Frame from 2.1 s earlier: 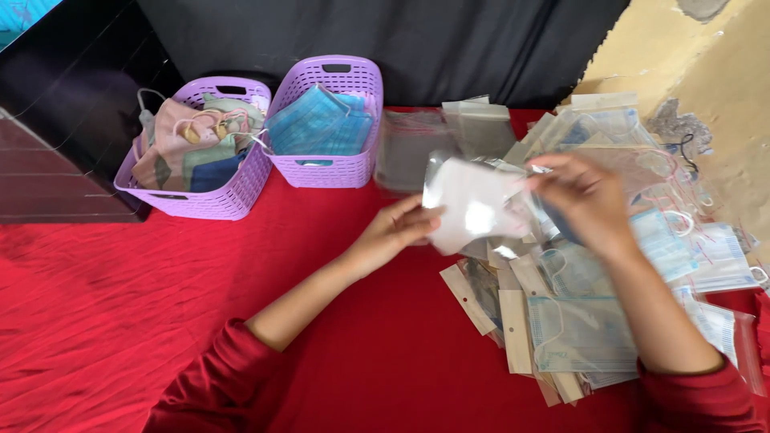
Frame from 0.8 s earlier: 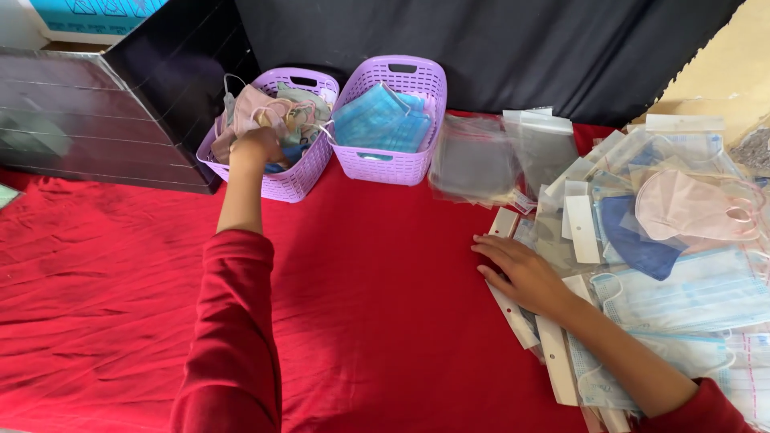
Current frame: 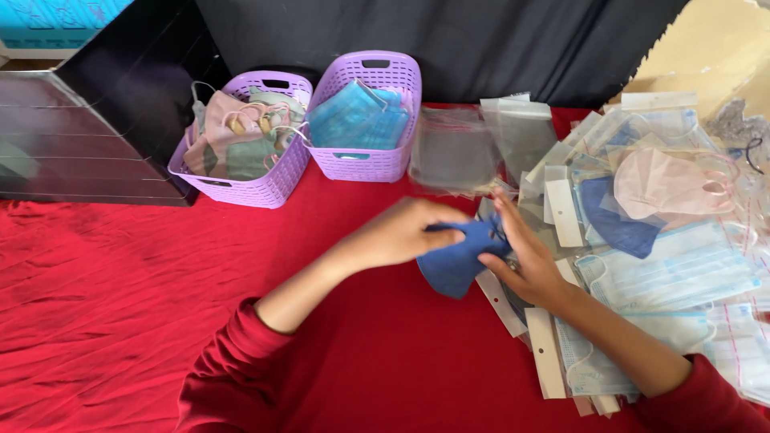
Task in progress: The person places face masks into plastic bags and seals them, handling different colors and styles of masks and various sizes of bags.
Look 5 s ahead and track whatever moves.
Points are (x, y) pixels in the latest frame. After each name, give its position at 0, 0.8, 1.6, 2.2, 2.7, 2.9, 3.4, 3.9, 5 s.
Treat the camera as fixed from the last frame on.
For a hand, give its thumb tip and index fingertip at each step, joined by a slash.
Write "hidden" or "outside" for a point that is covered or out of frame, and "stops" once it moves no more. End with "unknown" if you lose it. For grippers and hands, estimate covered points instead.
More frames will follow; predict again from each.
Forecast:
dark blue fabric mask: (460, 254) (469, 242) (484, 220) (489, 214) (487, 222) (485, 222) (531, 177) (512, 191) (475, 231)
small clear plastic bag: (454, 154) (458, 152) (412, 244) (407, 216) (459, 218) (473, 229) (439, 220) (447, 210) (444, 249)
left hand: (464, 239)/(480, 225) (443, 185)/(449, 181) (420, 229)/(408, 210) (423, 208)/(419, 181) (470, 227)/(475, 193) (477, 227)/(482, 211) (437, 215)/(446, 199) (457, 220)/(457, 193) (459, 226)/(473, 198)
right hand: (480, 252)/(495, 199) (489, 239)/(488, 244) (511, 225)/(508, 218) (515, 216)/(513, 207) (504, 222)/(502, 221) (503, 224)/(502, 224) (563, 189)/(561, 201) (550, 200)/(552, 206) (529, 208)/(528, 199)

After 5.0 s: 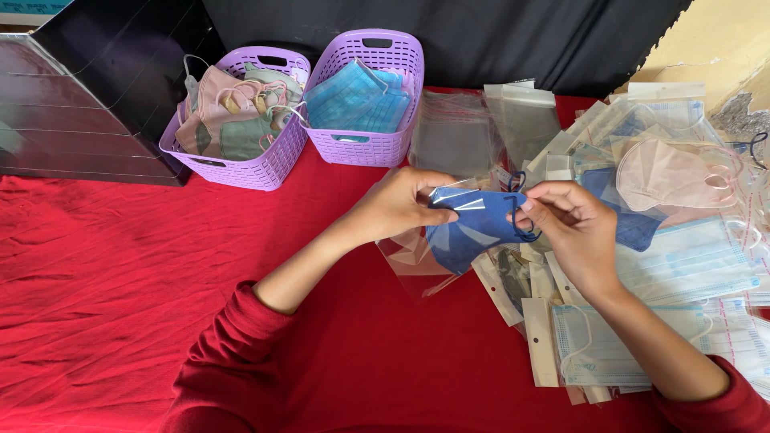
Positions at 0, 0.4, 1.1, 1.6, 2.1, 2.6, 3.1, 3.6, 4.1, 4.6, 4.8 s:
dark blue fabric mask: (476, 224) (471, 223) (462, 230) (462, 246) (458, 226) (462, 234) (467, 237) (471, 206) (466, 210) stops
small clear plastic bag: (443, 241) (439, 239) (433, 239) (439, 249) (447, 242) (435, 246) (451, 240) (457, 207) (456, 209) (466, 206) (472, 213)
left hand: (459, 218)/(474, 190) (456, 216)/(463, 200) (461, 233)/(476, 199) (473, 237)/(488, 196) (468, 239)/(486, 197) (469, 237)/(490, 197) (433, 148)/(476, 168) (439, 190)/(460, 179) (450, 189)/(467, 169) (464, 209)/(474, 192) (472, 222)/(478, 208)
right hand: (530, 201)/(530, 192) (539, 196)/(546, 182) (510, 215)/(512, 202) (516, 228)/(504, 224) (500, 222)/(503, 210) (512, 218)/(509, 208) (515, 208)/(513, 196) (513, 203)/(513, 188) (501, 213)/(500, 198) (505, 212)/(508, 204) (495, 221)/(496, 213)

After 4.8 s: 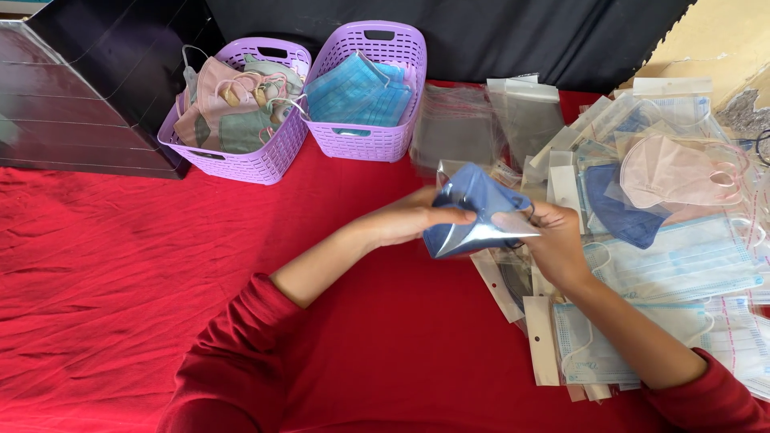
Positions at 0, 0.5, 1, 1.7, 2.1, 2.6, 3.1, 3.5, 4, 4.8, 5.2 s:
dark blue fabric mask: (476, 209) (484, 181) (673, 201) (670, 271) stops
small clear plastic bag: (479, 209) (495, 181) (680, 201) (674, 271) stops
long clear bag with white header: hidden (530, 116) (530, 116) (530, 116) (523, 122) (531, 116) (482, 87) (458, 138) (434, 224) (433, 272) (433, 272)
light blue surgical mask: (344, 88) (344, 88) (344, 88) (344, 88) (344, 88) (344, 88) (344, 88) (344, 88) (358, 87) (403, 76) (445, 213)
left hand: (474, 218)/(480, 205) (451, 181)/(457, 157) (438, 167)/(454, 148) (364, 139)/(368, 133) (362, 134)/(365, 131) (362, 134)/(366, 131) (368, 133)/(369, 124) (436, 189)/(444, 178) (344, 83)/(331, 74) (367, 114)/(371, 108) (419, 248)/(422, 238)
right hand: (497, 218)/(499, 209) (599, 165)/(620, 120) (729, 160)/(743, 134) (504, 162)/(516, 156) (520, 147)/(523, 149) (557, 118)/(552, 111) (497, 145)/(484, 144) (510, 146)/(498, 145) (428, 277)/(425, 260) (488, 210)/(444, 213) (485, 211)/(487, 209)

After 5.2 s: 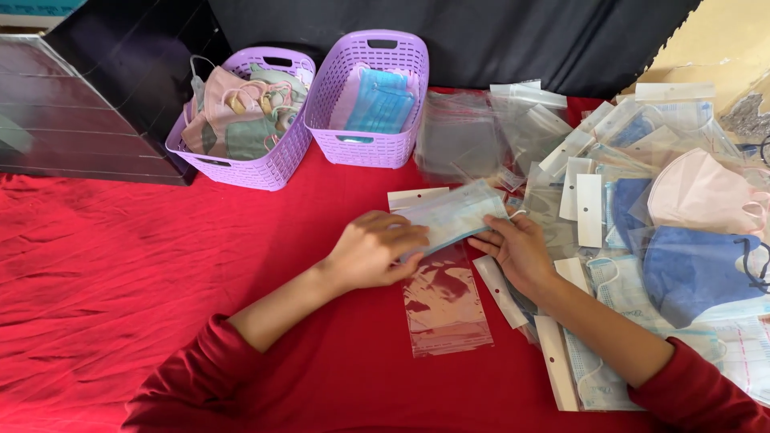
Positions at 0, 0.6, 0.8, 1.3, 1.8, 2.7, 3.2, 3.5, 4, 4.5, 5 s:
long clear bag with white header: (440, 279) (440, 279) (440, 279) (440, 279) (440, 279) (440, 279) (440, 279) (440, 279) (382, 264) (370, 233) (370, 225)
light blue surgical mask: (448, 218) (444, 218) (438, 220) (432, 227) (425, 216) (462, 202) (490, 238) (534, 189) (527, 195) (533, 197) (533, 197)
left hand: (421, 253)/(424, 243) (381, 228)/(373, 228) (391, 214)/(394, 212) (395, 236)/(392, 214) (390, 215)/(395, 212) (374, 212)/(377, 199) (423, 230)/(437, 227) (435, 269)/(456, 270) (417, 249)/(416, 255) (399, 217)/(412, 198) (409, 209)/(408, 201)
right hand: (488, 216)/(491, 213) (485, 216)/(488, 203) (479, 223)/(481, 202) (472, 232)/(475, 204) (488, 218)/(469, 212) (515, 193)/(518, 178) (539, 241)/(541, 230) (583, 224)/(581, 212) (576, 225)/(573, 216) (582, 224)/(583, 218) (582, 225)/(581, 216)

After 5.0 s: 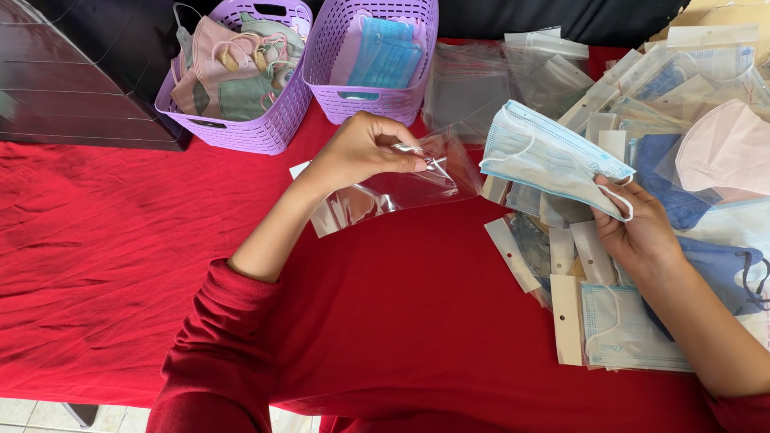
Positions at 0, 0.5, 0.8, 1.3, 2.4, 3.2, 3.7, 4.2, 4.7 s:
long clear bag with white header: (387, 183) (386, 181) (386, 192) (389, 203) (396, 206) (411, 183) (418, 188) (413, 178) (422, 185)
light blue surgical mask: (553, 156) (555, 161) (534, 193) (524, 204) (516, 205) (464, 184) (450, 189) (436, 177) (443, 189)
left hand: (426, 168)/(424, 160) (433, 172)/(431, 163) (437, 185)/(435, 177) (442, 201)/(440, 193) (442, 162)/(442, 160) (469, 170)/(471, 150) (493, 181)/(494, 152) (478, 158)/(485, 135) (510, 192)/(496, 162)
right hand: (604, 185)/(602, 176) (616, 178)/(614, 169) (602, 193)/(602, 185) (583, 205)/(580, 194) (581, 220)/(578, 224) (505, 172)/(516, 152) (488, 168)/(528, 156) (502, 163)/(513, 145) (490, 172)/(530, 157)

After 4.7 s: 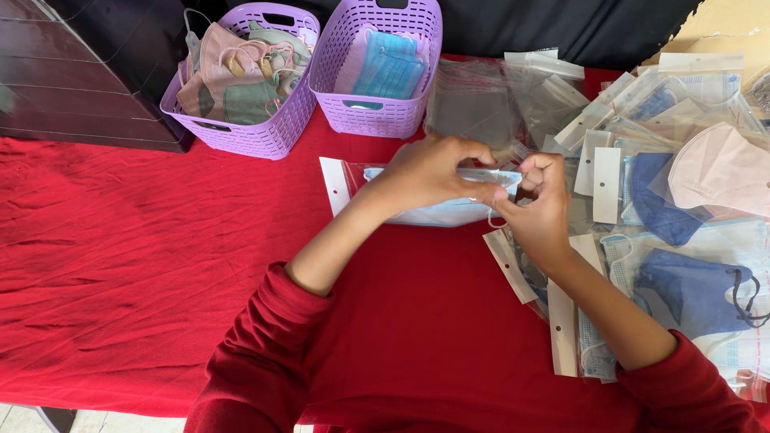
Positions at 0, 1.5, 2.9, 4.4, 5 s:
long clear bag with white header: (421, 196) (408, 191) (454, 122) (450, 118) (436, 107)
light blue surgical mask: (440, 201) (427, 193) (467, 134) (465, 129) (451, 119)
left hand: (507, 205)/(493, 176) (484, 174)/(481, 158) (496, 161)/(487, 131) (481, 157)/(480, 133) (472, 143)/(469, 123)
right hand: (486, 185)/(526, 172) (488, 180)/(497, 167) (513, 156)/(515, 154) (529, 161)/(506, 159) (517, 153)/(513, 149)

